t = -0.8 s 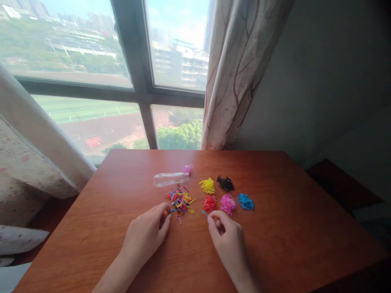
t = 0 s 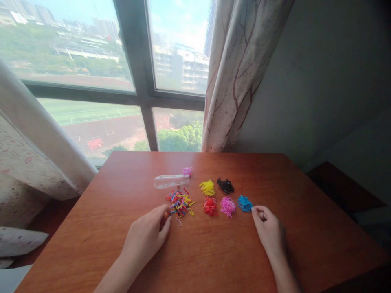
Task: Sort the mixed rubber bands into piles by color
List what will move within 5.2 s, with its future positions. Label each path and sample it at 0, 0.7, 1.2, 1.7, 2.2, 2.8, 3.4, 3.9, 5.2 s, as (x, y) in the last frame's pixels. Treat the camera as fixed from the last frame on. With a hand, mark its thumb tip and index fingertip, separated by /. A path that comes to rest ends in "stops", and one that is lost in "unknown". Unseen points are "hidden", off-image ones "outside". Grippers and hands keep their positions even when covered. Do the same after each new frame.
left hand: (167, 218)/(170, 218) (169, 220)/(171, 218) (171, 221)/(174, 218) (175, 222)/(178, 221) (179, 218)/(177, 217) (174, 217)/(173, 218) (170, 217)/(172, 217) (179, 217)/(181, 219) (169, 210)/(169, 212)
right hand: (254, 210)/(253, 212) (211, 215)/(208, 222) (197, 227)/(193, 233) stops

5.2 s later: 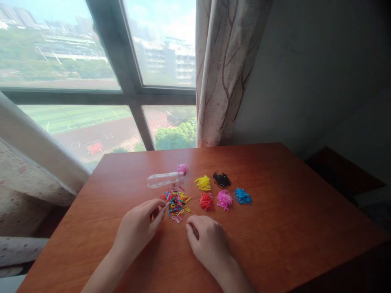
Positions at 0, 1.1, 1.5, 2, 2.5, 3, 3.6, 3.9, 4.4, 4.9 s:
pink rubber band: (177, 219) (177, 219) (178, 221) (178, 224) (227, 201) (227, 201) hidden hidden hidden hidden
left hand: (164, 209)/(165, 211) (168, 221)/(171, 223) (169, 222)/(173, 225) (170, 225)/(174, 227) (168, 224)/(172, 229) (168, 224)/(172, 229) (180, 220)/(182, 222) (185, 217)/(187, 219) (174, 217)/(176, 217) (185, 198)/(185, 201)
right hand: (193, 226)/(190, 232) (194, 217)/(191, 212) (187, 222)/(186, 224) (185, 224)/(186, 230) (229, 203)/(229, 205) (230, 202)/(231, 204) (195, 226)/(192, 233) stops

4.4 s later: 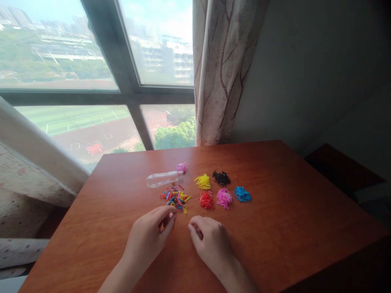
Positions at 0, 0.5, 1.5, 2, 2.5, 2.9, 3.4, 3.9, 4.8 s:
yellow rubber band: hidden hidden hidden hidden hidden (183, 224) (178, 240) (178, 241) (183, 226)
pile of mixed-color rubber bands: (175, 199) (175, 199) (175, 199) (175, 199) (172, 203) (172, 209) (174, 210) stops
left hand: (174, 216)/(176, 216) (184, 197)/(185, 200) (185, 187)/(186, 189) (161, 199)/(164, 192) (171, 198)/(174, 199) (167, 210)/(173, 205) (165, 222)/(170, 219) (165, 223)/(170, 224) (167, 226)/(171, 228)
right hand: (194, 226)/(192, 231) (194, 227)/(191, 231) (194, 228)/(191, 232) (192, 216)/(187, 215) (183, 194)/(181, 193) (186, 204)/(178, 201) (193, 219)/(184, 210) (188, 237)/(182, 238) (191, 228)/(185, 227)

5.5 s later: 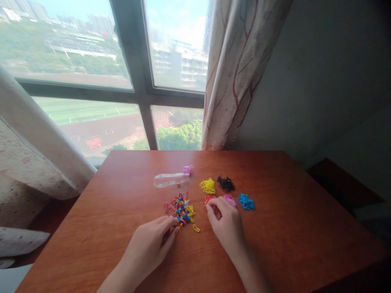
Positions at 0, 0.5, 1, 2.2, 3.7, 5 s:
yellow rubber band: (196, 228) (194, 230) (209, 195) hidden hidden hidden
yellow rubber band: (180, 225) (180, 225) (180, 225) (180, 229) (204, 182) hidden
left hand: (174, 230)/(178, 230) (172, 229)/(178, 230) (167, 226)/(172, 227) (175, 231)/(180, 231) (201, 183)/(200, 185) (174, 230)/(180, 235)
right hand: (210, 207)/(208, 212) (204, 234)/(198, 237) (215, 199)/(211, 201) (200, 226)/(196, 231) (199, 230)/(194, 233) (197, 230)/(192, 233)

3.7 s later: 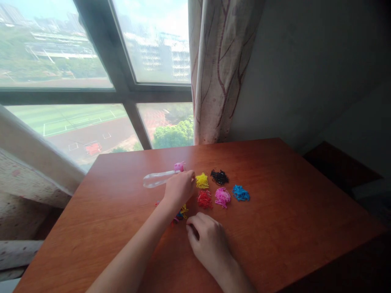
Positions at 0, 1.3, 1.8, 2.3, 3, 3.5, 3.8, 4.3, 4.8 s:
blue rubber band: hidden (171, 224) (174, 228) (196, 216) (241, 198) hidden hidden hidden hidden
left hand: (193, 179)/(193, 182) (166, 230)/(173, 234) (166, 232)/(175, 234) (163, 229)/(170, 231) (163, 228)/(170, 227) (163, 228)/(170, 227) (161, 228)/(167, 229) (158, 226)/(162, 226) (159, 226)/(162, 227)
right hand: (193, 227)/(188, 230) (191, 227)/(186, 230) (180, 231)/(177, 236) (204, 222)/(201, 227) (244, 202)/(242, 204) (245, 202)/(244, 204) (244, 203)/(244, 205) (198, 221)/(195, 227) (192, 228)/(189, 234)

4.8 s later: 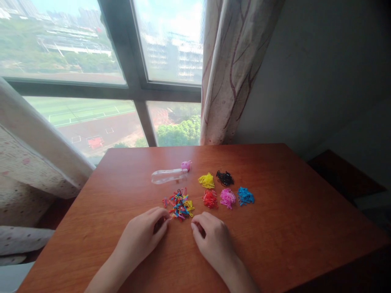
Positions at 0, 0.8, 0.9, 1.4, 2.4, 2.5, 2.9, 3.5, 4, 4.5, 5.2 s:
pink rubber band: (169, 219) (228, 193) hidden hidden hidden hidden hidden hidden hidden hidden hidden
yellow rubber band: hidden hidden hidden hidden (186, 218) (186, 219) (193, 216) (203, 179) hidden hidden hidden
left hand: (165, 221)/(168, 223) (226, 195)/(227, 198) (226, 194)/(228, 196) (188, 203)/(190, 205) (170, 222)/(175, 224) (169, 222)/(175, 225) (170, 223)/(175, 224) (170, 223)/(177, 225) (168, 223)/(176, 225) (171, 219)/(176, 214) (182, 221)/(187, 218)
right hand: (197, 225)/(194, 232) (199, 227)/(194, 229) (198, 227)/(194, 230) (198, 223)/(194, 228) (195, 223)/(191, 228) (195, 223)/(191, 227) (200, 222)/(196, 225) (207, 181)/(206, 185) (206, 186)/(203, 188) (197, 219)/(193, 224) (197, 221)/(192, 225)

